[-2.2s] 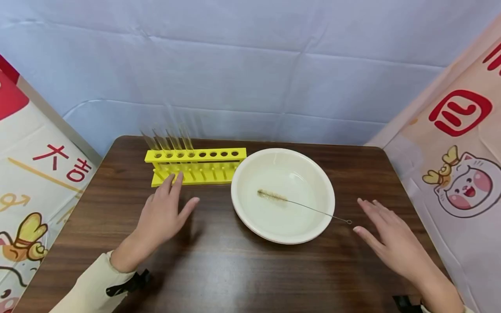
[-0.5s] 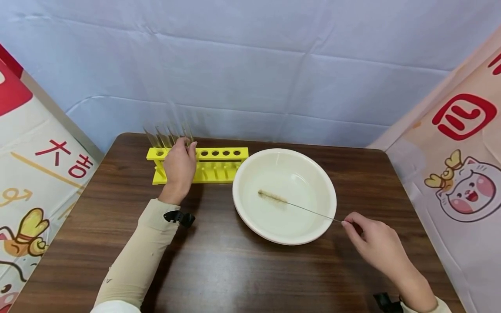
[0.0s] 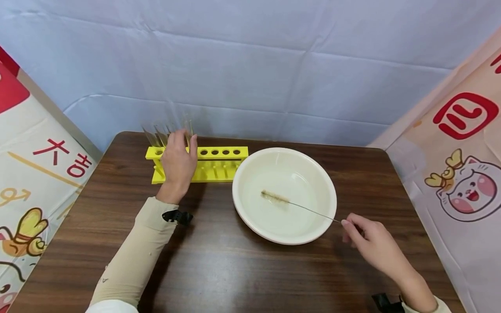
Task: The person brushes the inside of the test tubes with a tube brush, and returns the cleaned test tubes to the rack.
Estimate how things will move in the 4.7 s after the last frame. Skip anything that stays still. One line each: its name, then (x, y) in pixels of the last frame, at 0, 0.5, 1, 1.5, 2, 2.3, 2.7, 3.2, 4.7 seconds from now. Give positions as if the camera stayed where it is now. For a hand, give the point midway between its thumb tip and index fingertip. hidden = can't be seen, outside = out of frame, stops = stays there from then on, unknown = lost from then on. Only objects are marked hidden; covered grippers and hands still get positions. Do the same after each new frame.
wire tube brush with bristles: (304, 207) (304, 208) (307, 206) (308, 202) (311, 191) (308, 190) (309, 190) (313, 186) (289, 182)
clear glass test tube: (189, 138) (186, 135) (190, 136) (206, 154) (207, 169) (212, 170) (216, 174) (220, 176) (228, 174)
left hand: (198, 135) (195, 129) (202, 131) (220, 155) (223, 169) (229, 172) (233, 175) (238, 178) (248, 175)
right hand: (349, 228) (352, 231) (357, 228) (364, 224) (376, 221) (378, 219) (380, 218) (373, 196) (352, 190)

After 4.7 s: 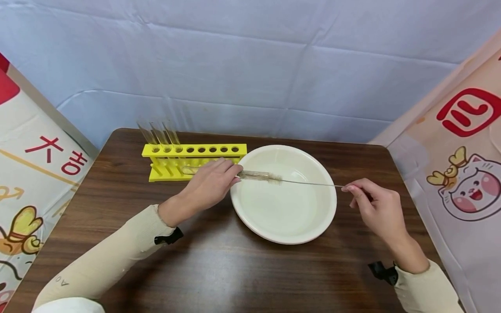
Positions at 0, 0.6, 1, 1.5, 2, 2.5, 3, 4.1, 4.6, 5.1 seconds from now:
wire tube brush with bristles: (289, 181) (282, 178) (269, 180) (261, 181) (262, 182) (260, 179) (261, 182) (280, 184) (285, 184) (292, 190)
clear glass test tube: (226, 173) (232, 172) (243, 175) (250, 179) (252, 177) (249, 174) (244, 176) (234, 174) (228, 174) (218, 172)
left hand: (246, 173) (253, 174) (264, 179) (271, 183) (272, 181) (268, 178) (262, 180) (251, 179) (246, 177) (238, 176)
right hand: (353, 189) (342, 186) (326, 190) (313, 193) (322, 196) (320, 197) (320, 197) (346, 201) (351, 204) (356, 213)

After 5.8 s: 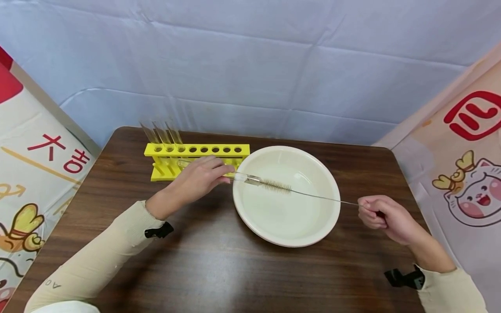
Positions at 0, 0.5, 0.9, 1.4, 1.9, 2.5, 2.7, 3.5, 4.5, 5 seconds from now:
wire tube brush with bristles: (302, 193) (303, 194) (308, 190) (301, 182) (290, 180) (272, 181) (266, 180) (261, 177) (271, 182) (281, 186)
clear glass test tube: (219, 171) (219, 171) (220, 170) (222, 170) (228, 170) (243, 173) (245, 174) (249, 173) (241, 175) (234, 174)
left hand: (238, 176) (239, 177) (241, 174) (243, 173) (248, 173) (263, 178) (265, 179) (269, 178) (260, 180) (253, 179)
right hand: (376, 212) (375, 213) (373, 208) (365, 200) (354, 199) (332, 200) (327, 200) (324, 205) (329, 203) (348, 205)

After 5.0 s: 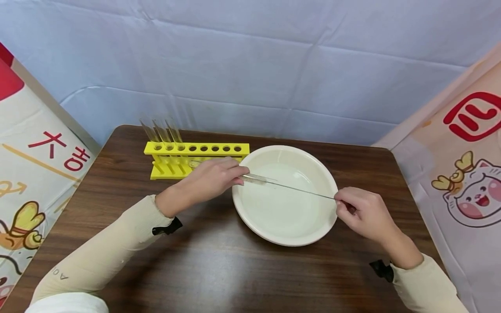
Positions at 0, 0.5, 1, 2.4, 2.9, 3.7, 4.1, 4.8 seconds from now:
wire tube brush with bristles: (280, 185) (288, 187) (293, 189) (306, 196) (305, 196) (308, 190) (297, 187) (266, 187)
clear glass test tube: (233, 173) (231, 173) (227, 173) (222, 175) (220, 175) (221, 172) (224, 172) (241, 179)
left hand: (252, 178) (249, 178) (246, 178) (240, 180) (238, 180) (241, 177) (244, 177) (260, 185)
right hand: (346, 205) (355, 206) (361, 207) (381, 218) (378, 218) (370, 198) (362, 195) (325, 196)

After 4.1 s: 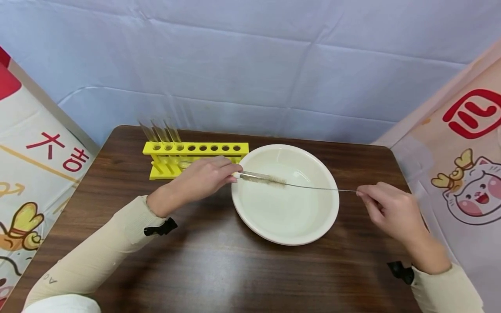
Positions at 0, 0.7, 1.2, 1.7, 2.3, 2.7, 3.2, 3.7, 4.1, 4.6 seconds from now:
wire tube brush with bristles: (298, 186) (268, 187) (258, 183) (260, 182) (275, 187) (283, 185) (291, 185) (296, 193) (302, 195) (319, 200)
clear glass test tube: (225, 172) (242, 179) (246, 179) (249, 177) (231, 175) (228, 173) (220, 171) (217, 172) (215, 171) (203, 162)
left hand: (245, 177) (261, 184) (266, 184) (267, 184) (251, 179) (247, 178) (240, 175) (237, 176) (233, 175) (222, 164)
right hand: (364, 194) (327, 195) (313, 203) (326, 202) (339, 204) (350, 205) (360, 206) (362, 213) (374, 216) (381, 216)

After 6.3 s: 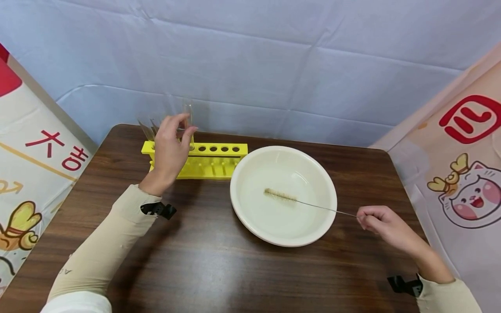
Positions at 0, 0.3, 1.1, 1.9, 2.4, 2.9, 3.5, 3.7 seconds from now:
clear glass test tube: (189, 127) (189, 129) (186, 133) (187, 138) stops
left hand: (199, 122) (198, 122) (194, 132) (193, 138) (192, 139) (178, 135) stops

